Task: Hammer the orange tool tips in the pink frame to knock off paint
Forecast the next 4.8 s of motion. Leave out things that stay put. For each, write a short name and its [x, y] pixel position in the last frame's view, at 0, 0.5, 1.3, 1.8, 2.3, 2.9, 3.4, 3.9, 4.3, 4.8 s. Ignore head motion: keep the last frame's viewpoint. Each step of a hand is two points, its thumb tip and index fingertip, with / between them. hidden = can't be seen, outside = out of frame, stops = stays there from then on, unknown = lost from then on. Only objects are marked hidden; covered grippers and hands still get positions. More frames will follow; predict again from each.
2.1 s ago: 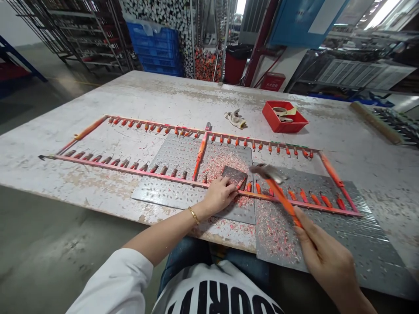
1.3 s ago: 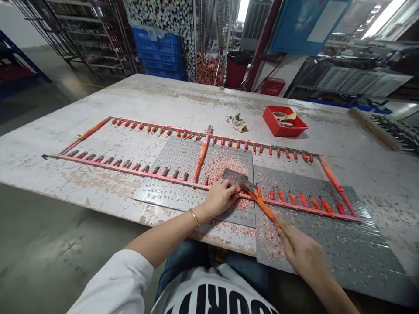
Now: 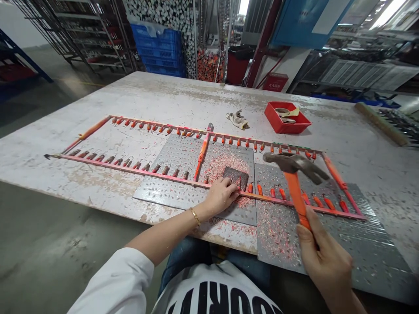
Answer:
claw hammer with orange handle: [294, 188] [291, 187] [268, 195] [265, 194] [268, 195] [280, 187] [273, 187] [271, 184] [265, 190] [268, 188]
right hand: [295, 228]/[302, 211] [294, 226]/[298, 206] [288, 224]/[284, 204] [284, 224]/[280, 205] [287, 223]/[281, 205] [292, 221]/[293, 201] [288, 220]/[288, 199] [289, 216]/[285, 196] [286, 214]/[277, 195] [289, 213]/[280, 195]

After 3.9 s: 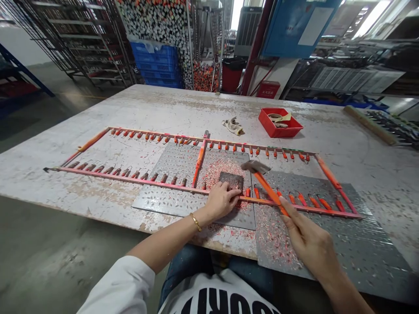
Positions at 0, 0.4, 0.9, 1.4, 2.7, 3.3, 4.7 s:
claw hammer with orange handle: [267, 188] [262, 193] [265, 192] [261, 192] [266, 176] [254, 189] [256, 186]
left hand: [238, 196]/[240, 193] [238, 196]/[240, 193] [239, 197]/[240, 192] [240, 200]/[239, 193] [231, 198]/[232, 193] [228, 189]/[225, 190] [229, 189]/[226, 194]
right hand: [286, 219]/[281, 198] [284, 216]/[274, 198] [287, 215]/[277, 197] [282, 212]/[271, 196] [282, 208]/[276, 187] [271, 201]/[264, 194] [273, 198]/[274, 193]

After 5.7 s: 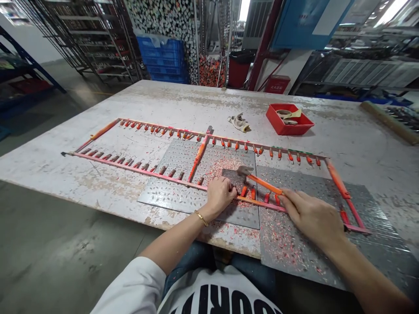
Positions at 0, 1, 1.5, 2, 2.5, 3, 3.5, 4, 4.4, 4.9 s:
claw hammer with orange handle: [264, 184] [310, 221] [312, 223] [277, 208] [249, 197] [248, 201] [250, 202] [249, 202] [269, 186] [271, 182]
pink metal frame with orange tips: [198, 158] [199, 157] [194, 147] [186, 154] stops
left hand: [233, 188]/[229, 192] [225, 196]/[219, 188] [217, 181]/[212, 178] [211, 188]/[206, 184] [223, 190]/[223, 188] [227, 193]/[227, 187] stops
right hand: [283, 198]/[282, 192] [314, 249]/[308, 247] [315, 253]/[307, 252] unknown

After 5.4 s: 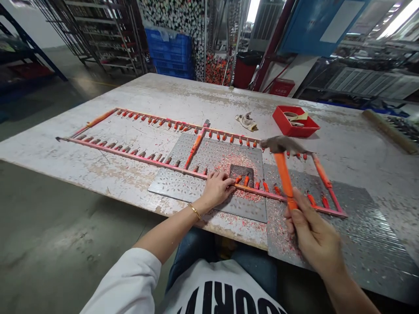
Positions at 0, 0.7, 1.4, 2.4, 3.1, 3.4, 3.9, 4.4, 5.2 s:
claw hammer with orange handle: [283, 173] [262, 194] [278, 174] [282, 177] [254, 198] [279, 183] [278, 185] [277, 187] [256, 198]
right hand: [288, 214]/[286, 193] [276, 213]/[270, 200] [290, 217]/[288, 193] [290, 223]/[289, 199] [271, 223]/[262, 207] [286, 226]/[283, 204] [284, 227]/[283, 205] [282, 228]/[278, 206] [269, 227]/[262, 211]

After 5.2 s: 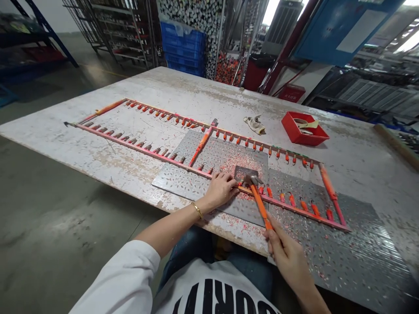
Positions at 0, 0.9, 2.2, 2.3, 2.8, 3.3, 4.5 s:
claw hammer with orange handle: [259, 203] [254, 209] [277, 189] [258, 199] [258, 199] [259, 198] [271, 190]
left hand: [238, 191]/[236, 187] [238, 191]/[236, 188] [239, 190]/[241, 185] [239, 191]/[241, 185] [239, 191]/[241, 185] [239, 191]/[241, 186] [242, 181]/[237, 183]
right hand: [271, 234]/[265, 217] [267, 233]/[259, 216] [279, 228]/[277, 208] [270, 223]/[265, 207] [270, 222]/[265, 207] [273, 218]/[268, 202] [286, 218]/[281, 202]

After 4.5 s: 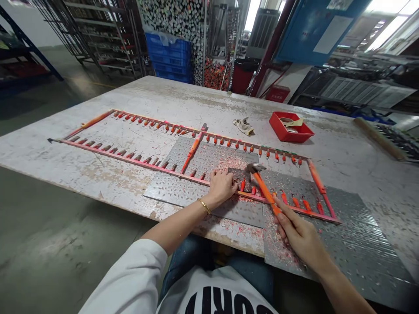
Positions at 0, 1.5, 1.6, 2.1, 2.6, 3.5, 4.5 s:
claw hammer with orange handle: [264, 189] [257, 188] [266, 182] [266, 179] [266, 180] [261, 192] [261, 192]
right hand: [280, 216]/[274, 200] [276, 207]/[266, 191] [284, 207]/[276, 186] [285, 203]/[275, 185] [286, 206]/[277, 188] [281, 211]/[271, 198] [281, 209]/[269, 196]

